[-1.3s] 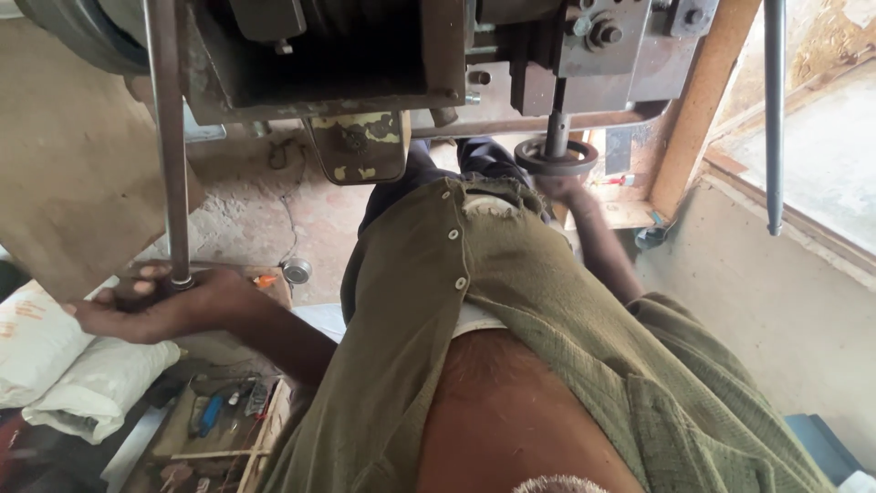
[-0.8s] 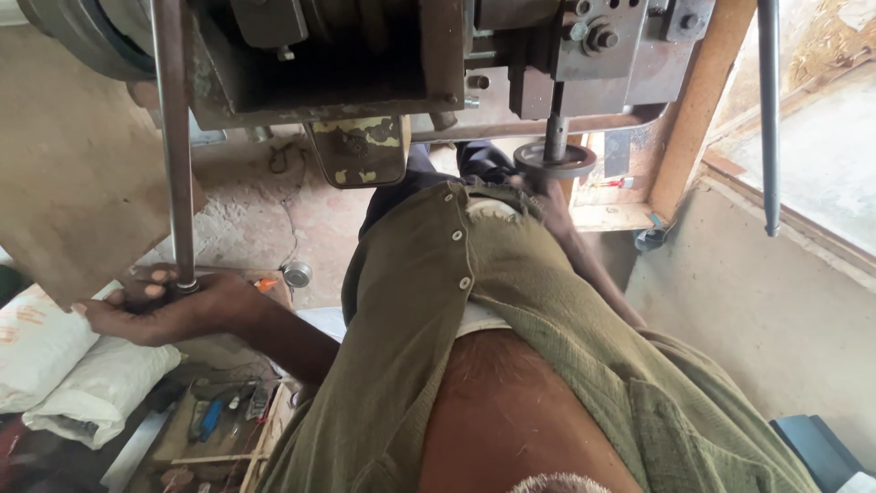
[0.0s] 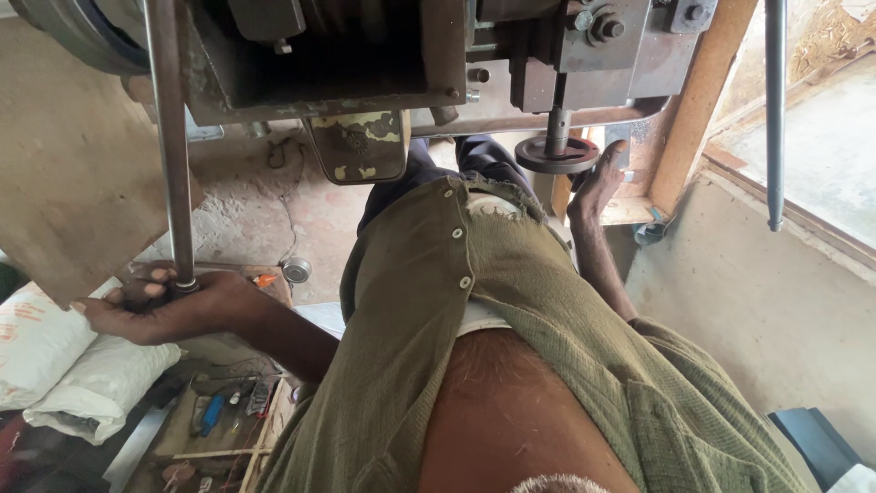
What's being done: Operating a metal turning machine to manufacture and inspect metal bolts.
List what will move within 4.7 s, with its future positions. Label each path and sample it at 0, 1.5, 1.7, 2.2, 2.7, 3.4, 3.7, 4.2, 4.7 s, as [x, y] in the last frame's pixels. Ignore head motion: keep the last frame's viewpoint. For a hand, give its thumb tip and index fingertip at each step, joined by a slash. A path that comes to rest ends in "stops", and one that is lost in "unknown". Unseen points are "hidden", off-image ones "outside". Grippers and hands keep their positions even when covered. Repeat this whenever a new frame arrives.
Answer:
long steel lever: [174, 144] [184, 141] [191, 140] [189, 141] [189, 146] [186, 150] [192, 148] [185, 147] [180, 142]
left hand: [142, 274]/[86, 309] [119, 304]/[85, 282] [128, 308]/[84, 285] [146, 281]/[94, 289] [130, 298]/[90, 288] [135, 304]/[94, 287] [150, 287]/[106, 295] [116, 299]/[78, 277] [107, 304]/[99, 276]
right hand: [625, 145]/[581, 155] [572, 167]/[564, 159] [537, 168]/[537, 159] [633, 147]/[588, 148] [633, 142]/[588, 150] [545, 173]/[537, 167] [550, 154]/[539, 143] [550, 158]/[538, 147] [626, 144]/[580, 146]

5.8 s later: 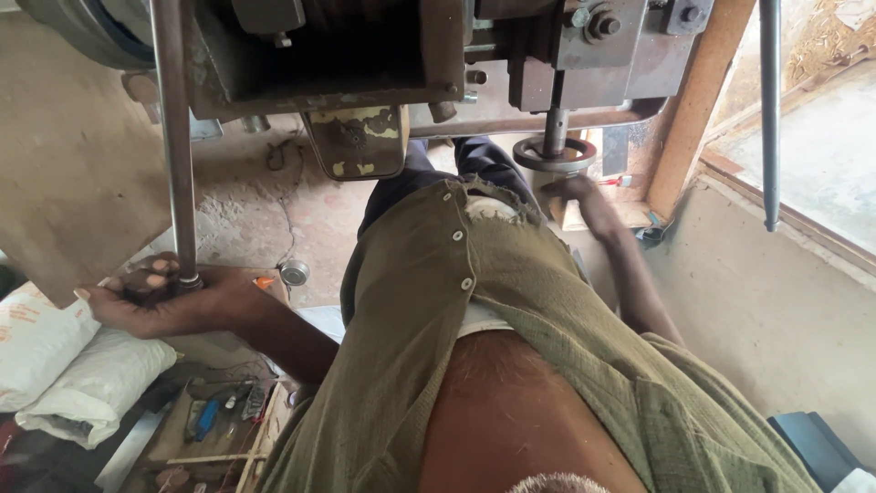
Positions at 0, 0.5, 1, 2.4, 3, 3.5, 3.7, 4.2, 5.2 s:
long steel lever: [177, 142] [170, 140] [163, 137] [155, 134] [158, 131] [160, 131] [158, 132] [148, 135] [173, 136]
left hand: [139, 272]/[89, 287] [131, 270]/[85, 292] [108, 296]/[86, 284] [91, 316]/[109, 290] [89, 314]/[82, 274] [97, 317]/[103, 287] [86, 316]/[112, 292] [91, 323]/[86, 289] [187, 264]/[119, 303]
right hand: [564, 179]/[544, 180] [537, 173]/[539, 157] [556, 167]/[541, 166] [555, 185]/[542, 181] [533, 180]/[522, 173] [585, 164]/[551, 177] [615, 153]/[572, 155] [616, 152]/[572, 155] [554, 158]/[542, 160]

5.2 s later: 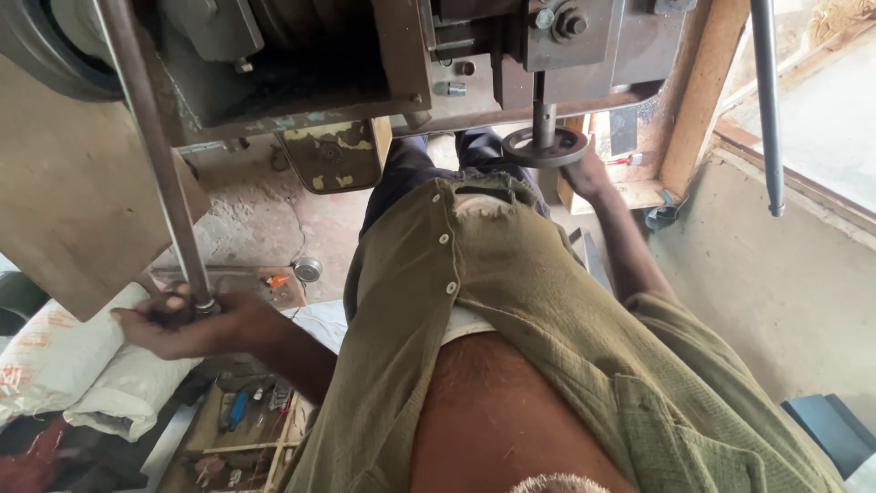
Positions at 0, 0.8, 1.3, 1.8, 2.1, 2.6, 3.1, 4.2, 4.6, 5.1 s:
long steel lever: [159, 156] [192, 172] [207, 185] [218, 182] [204, 183] [215, 201] [215, 200] [222, 215] [223, 216] [224, 226]
round metal handwheel: [543, 147] [520, 147] stops
small metal ring bushing: hidden hidden hidden hidden [570, 70] [500, 112] [494, 110] [530, 134] [526, 145] [498, 151]
left hand: [183, 279]/[119, 321] [220, 284]/[181, 296] [193, 292]/[221, 285] [196, 291]/[233, 281] [189, 290]/[220, 285] [192, 290]/[221, 283] [192, 288]/[227, 279] [195, 296]/[228, 281] stops
right hand: [554, 146]/[543, 148] [613, 48]/[618, 53] unknown

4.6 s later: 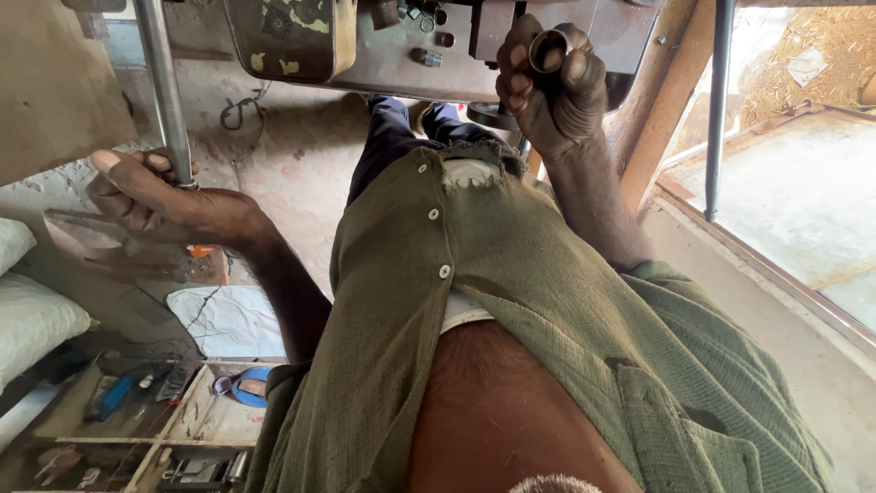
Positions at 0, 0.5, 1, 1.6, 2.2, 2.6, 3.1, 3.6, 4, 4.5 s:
long steel lever: [166, 85] [165, 96] [166, 109] [166, 122] [170, 121] [172, 121] [171, 110] [158, 81] [166, 78] [164, 65]
small metal ring bushing: [550, 52] [515, 62] [488, 58] [431, 84] [457, 71] [456, 72] hidden hidden hidden hidden
left hand: [103, 170]/[147, 173] [100, 172]/[152, 172] [103, 170]/[150, 165] [116, 176]/[143, 162] [123, 176]/[124, 167] [107, 178]/[155, 176] [127, 190]/[146, 169] [114, 200]/[153, 187] [122, 199]/[163, 194] [122, 200]/[155, 180]
right hand: [578, 63]/[553, 66] [543, 74]/[523, 72] [499, 62]/[507, 69] [429, 93]/[451, 60] [456, 94]/outside [456, 88]/outside [447, 119]/[436, 99] [609, 12]/[611, 11] outside outside

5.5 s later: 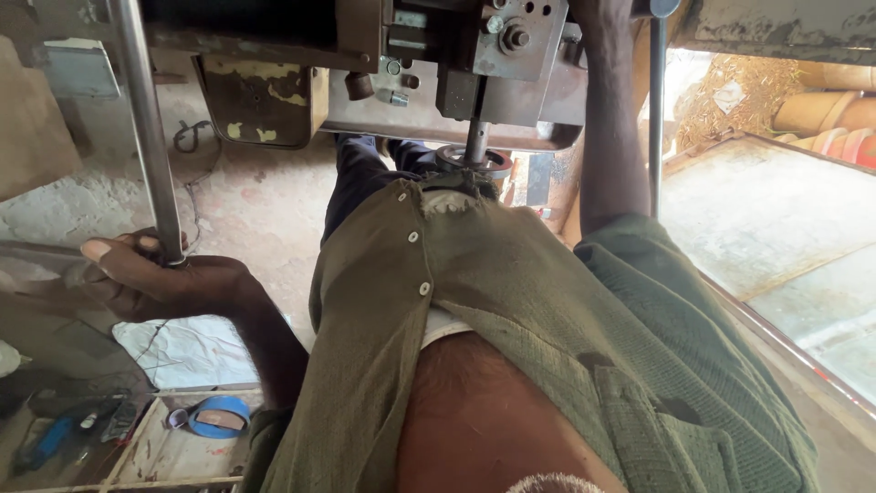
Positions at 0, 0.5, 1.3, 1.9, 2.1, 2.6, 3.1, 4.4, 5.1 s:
long steel lever: [149, 130] [158, 141] [99, 122] [108, 87] [91, 72] [86, 53] [67, 71] [71, 77] [64, 80]
round metal handwheel: [474, 160] [474, 160] [474, 160] [499, 171] [498, 170] [504, 166] stops
left hand: [95, 254]/[145, 257] [138, 254]/[104, 244] [95, 248]/outside [44, 275]/outside [19, 258]/outside [23, 238]/outside outside outside outside
right hand: outside [574, 32]/[579, 35] [504, 235]/[498, 232] [473, 167]/[470, 175] [462, 171]/[464, 173] [509, 193]/[497, 195] [466, 200]/[467, 184] [473, 196]/[466, 189] [555, 179]/[514, 182]

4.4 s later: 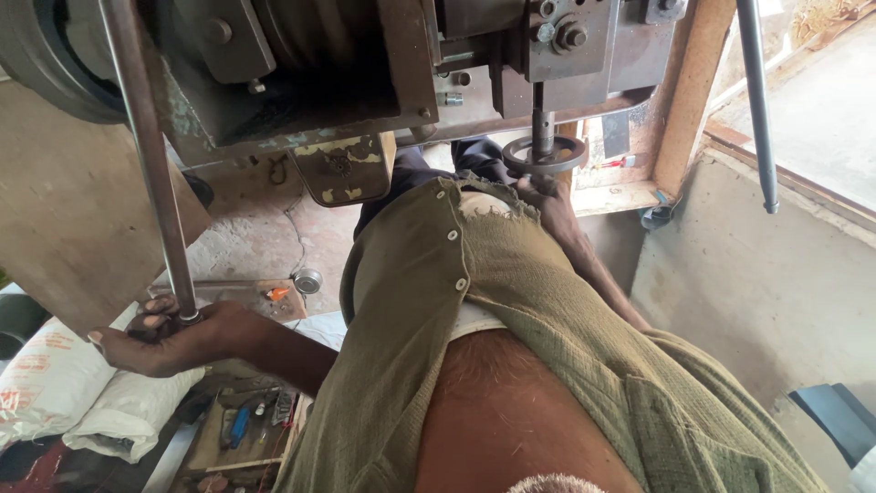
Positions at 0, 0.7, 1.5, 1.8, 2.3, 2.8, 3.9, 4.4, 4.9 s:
left hand: [138, 322]/[96, 328] [103, 340]/[102, 311] [127, 345]/[93, 319] [118, 347]/[93, 317] [105, 340]/[96, 308] [151, 304]/[112, 321] [131, 311]/[93, 315] [105, 341]/[94, 310] [115, 334]/[106, 311]
right hand: [519, 182]/[513, 175] [609, 151]/[565, 157] [620, 143]/[576, 161] [619, 139]/[572, 161] [504, 160]/[504, 161] [517, 160]/[514, 157] [589, 151]/[557, 162] [612, 142]/[570, 163] [529, 161]/[519, 168]

